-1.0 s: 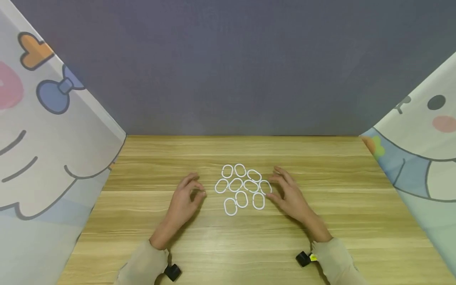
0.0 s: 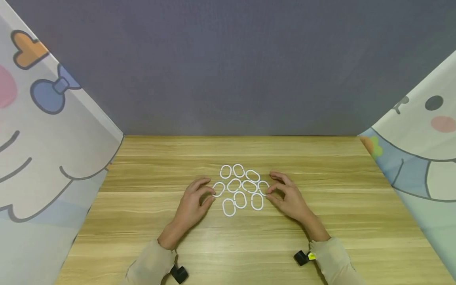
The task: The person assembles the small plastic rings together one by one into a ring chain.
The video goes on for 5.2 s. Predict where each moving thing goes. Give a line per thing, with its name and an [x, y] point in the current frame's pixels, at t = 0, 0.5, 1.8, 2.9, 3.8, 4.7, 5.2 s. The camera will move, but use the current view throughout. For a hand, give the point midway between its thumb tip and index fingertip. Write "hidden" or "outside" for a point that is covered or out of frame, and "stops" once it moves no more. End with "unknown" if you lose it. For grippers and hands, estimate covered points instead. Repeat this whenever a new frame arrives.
white plastic ring: [218, 189] [211, 188] [206, 188] [211, 189] [212, 189] [212, 193] [207, 196]
white plastic ring: [264, 188] [267, 188] [273, 182] [231, 202] [222, 199] [223, 194] [217, 203]
left hand: [213, 200] [210, 200] [202, 187] [205, 189] [206, 191] [210, 197] [207, 206]
right hand: [269, 199] [269, 199] [281, 185] [236, 196] [226, 196] [227, 196] [221, 206]

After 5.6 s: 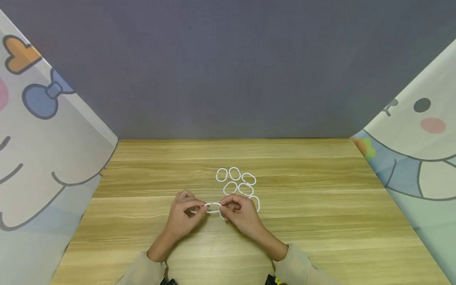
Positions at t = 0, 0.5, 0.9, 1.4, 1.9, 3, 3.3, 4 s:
white plastic ring: [213, 207] [208, 199] [209, 200] [209, 200] [208, 199] [210, 201] [210, 203] [213, 209]
right hand: [218, 211] [226, 212] [223, 215] [224, 224] [222, 218] [226, 210] [226, 211] [222, 215]

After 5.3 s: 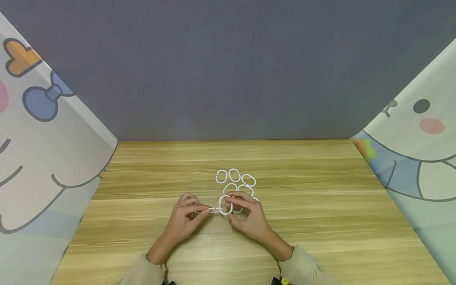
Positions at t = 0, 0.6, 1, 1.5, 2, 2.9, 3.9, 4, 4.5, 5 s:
white plastic ring: [213, 210] [214, 212] [212, 212] [211, 217] stops
white plastic ring: [225, 205] [228, 210] [227, 212] [224, 215] stops
left hand: [208, 216] [208, 216] [201, 210] [197, 211] [198, 210] [215, 224] stops
right hand: [225, 211] [231, 207] [230, 213] [228, 221] [226, 222] [227, 221] [238, 207] stops

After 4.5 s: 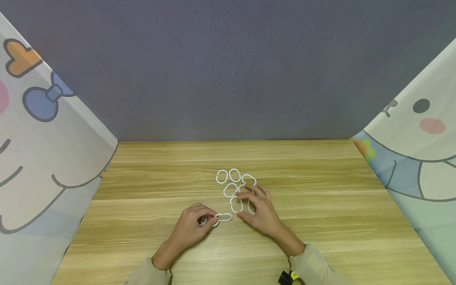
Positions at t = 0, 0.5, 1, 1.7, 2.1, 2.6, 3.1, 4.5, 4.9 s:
white plastic ring: [237, 204] [238, 205] [237, 204] [230, 213] [231, 213] [234, 210] [236, 214] [231, 215] [229, 217]
right hand: [237, 211] [237, 211] [238, 210] [231, 221] [230, 222] [232, 217] [235, 211] [233, 218] [233, 219]

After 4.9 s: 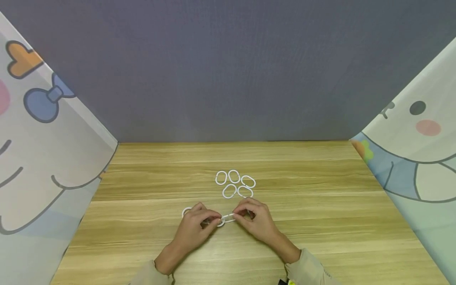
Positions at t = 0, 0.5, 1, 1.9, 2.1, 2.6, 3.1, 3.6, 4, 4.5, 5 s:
white plastic ring: [253, 207] [253, 207] [253, 207] [253, 207] [253, 207] [254, 206] [249, 205] [241, 209] [234, 212] [233, 213] [237, 213]
right hand: [232, 220] [231, 221] [243, 211] [257, 218] [257, 218] [258, 218] [254, 216] [246, 221] [238, 223] [235, 224] [235, 218]

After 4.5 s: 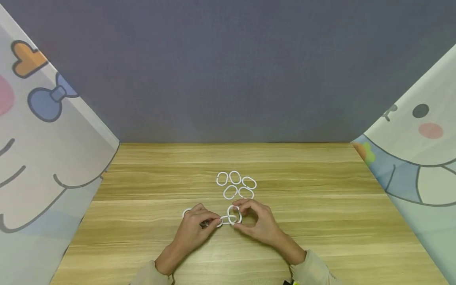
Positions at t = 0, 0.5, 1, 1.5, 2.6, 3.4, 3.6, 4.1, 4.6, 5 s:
white plastic ring: [228, 220] [227, 219] [227, 217] [224, 214] [224, 217] [216, 221] stops
left hand: [219, 225] [219, 225] [218, 225] [213, 220] [221, 215] [224, 222] stops
right hand: [235, 225] [236, 219] [242, 209] [243, 210] [238, 216] [236, 222] [236, 222] [237, 217] [246, 207] [249, 205]

